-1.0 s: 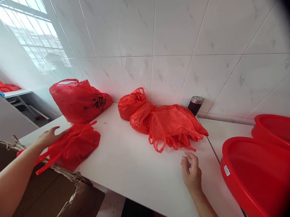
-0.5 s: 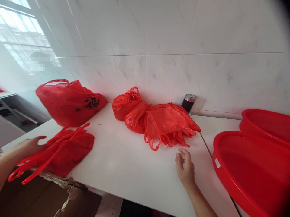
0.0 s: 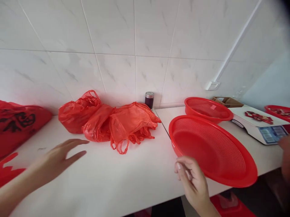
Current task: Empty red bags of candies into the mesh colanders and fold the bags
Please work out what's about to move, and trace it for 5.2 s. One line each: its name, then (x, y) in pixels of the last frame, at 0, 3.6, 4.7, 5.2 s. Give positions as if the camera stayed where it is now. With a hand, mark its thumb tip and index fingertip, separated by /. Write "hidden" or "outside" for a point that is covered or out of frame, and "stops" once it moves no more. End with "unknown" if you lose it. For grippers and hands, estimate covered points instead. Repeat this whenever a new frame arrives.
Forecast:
red and gold wrapped candies: hidden (187, 136) (187, 136) (174, 135)
right hand: (178, 169)/(175, 165) (177, 207)/outside (177, 131)/(177, 119) (175, 142)/(172, 134)

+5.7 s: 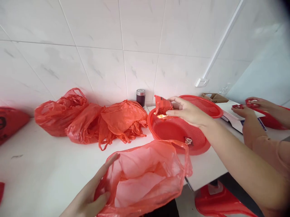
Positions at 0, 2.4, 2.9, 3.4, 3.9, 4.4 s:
red plastic bag: (143, 178) hidden (116, 203) (102, 197) (112, 198) (118, 184)
red and gold wrapped candies: (162, 107) hidden (119, 210) hidden hidden hidden
dark red and white wrapped candy: (188, 141) hidden (99, 216) hidden hidden hidden

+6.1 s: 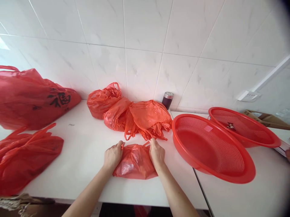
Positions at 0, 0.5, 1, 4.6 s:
red plastic bag: (135, 162) (136, 165) (139, 172) hidden
red mesh colander: (243, 127) (243, 127) (243, 127) (258, 122)
left hand: (123, 146)/(122, 147) (108, 149)/(107, 154) (129, 158)/(134, 155) (203, 161)/(198, 150)
right hand: (152, 142)/(150, 143) (157, 139)/(155, 141) (156, 140)/(155, 141) outside

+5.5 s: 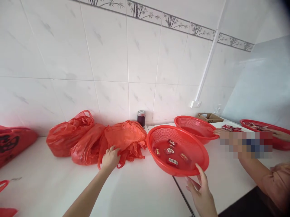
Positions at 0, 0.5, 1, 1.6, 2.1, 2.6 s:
red plastic bag: (125, 136) (124, 133) (116, 167) (120, 195) (123, 185) (122, 187)
left hand: (120, 154)/(119, 150) (115, 140)/(114, 141) (93, 160)/(96, 158) (107, 173)/(107, 174) (81, 184)/(84, 182) (85, 207)/(98, 192)
right hand: (188, 178)/(195, 168) (159, 181)/(159, 173) unknown

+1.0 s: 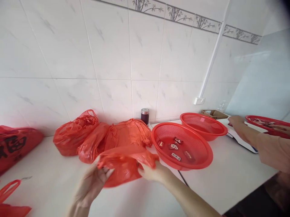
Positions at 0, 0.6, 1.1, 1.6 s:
red plastic bag: (125, 165) (131, 192) (131, 182) (131, 184)
left hand: (102, 158)/(104, 156) (116, 171)/(116, 171) (92, 182)/(94, 180) (96, 204)/(108, 189)

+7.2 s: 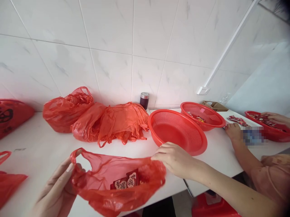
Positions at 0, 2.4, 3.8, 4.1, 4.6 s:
red plastic bag: (120, 184) (117, 191) (111, 176) (111, 173) (117, 168)
left hand: (77, 172)/(76, 158) (122, 137)/(117, 147) (80, 175)/(84, 180) (84, 178)/(89, 177) (107, 157)/(108, 161)
right hand: (161, 157)/(151, 161) (115, 130)/(101, 125) (134, 150)/(136, 154) (124, 157)/(130, 152) (131, 154)/(133, 151)

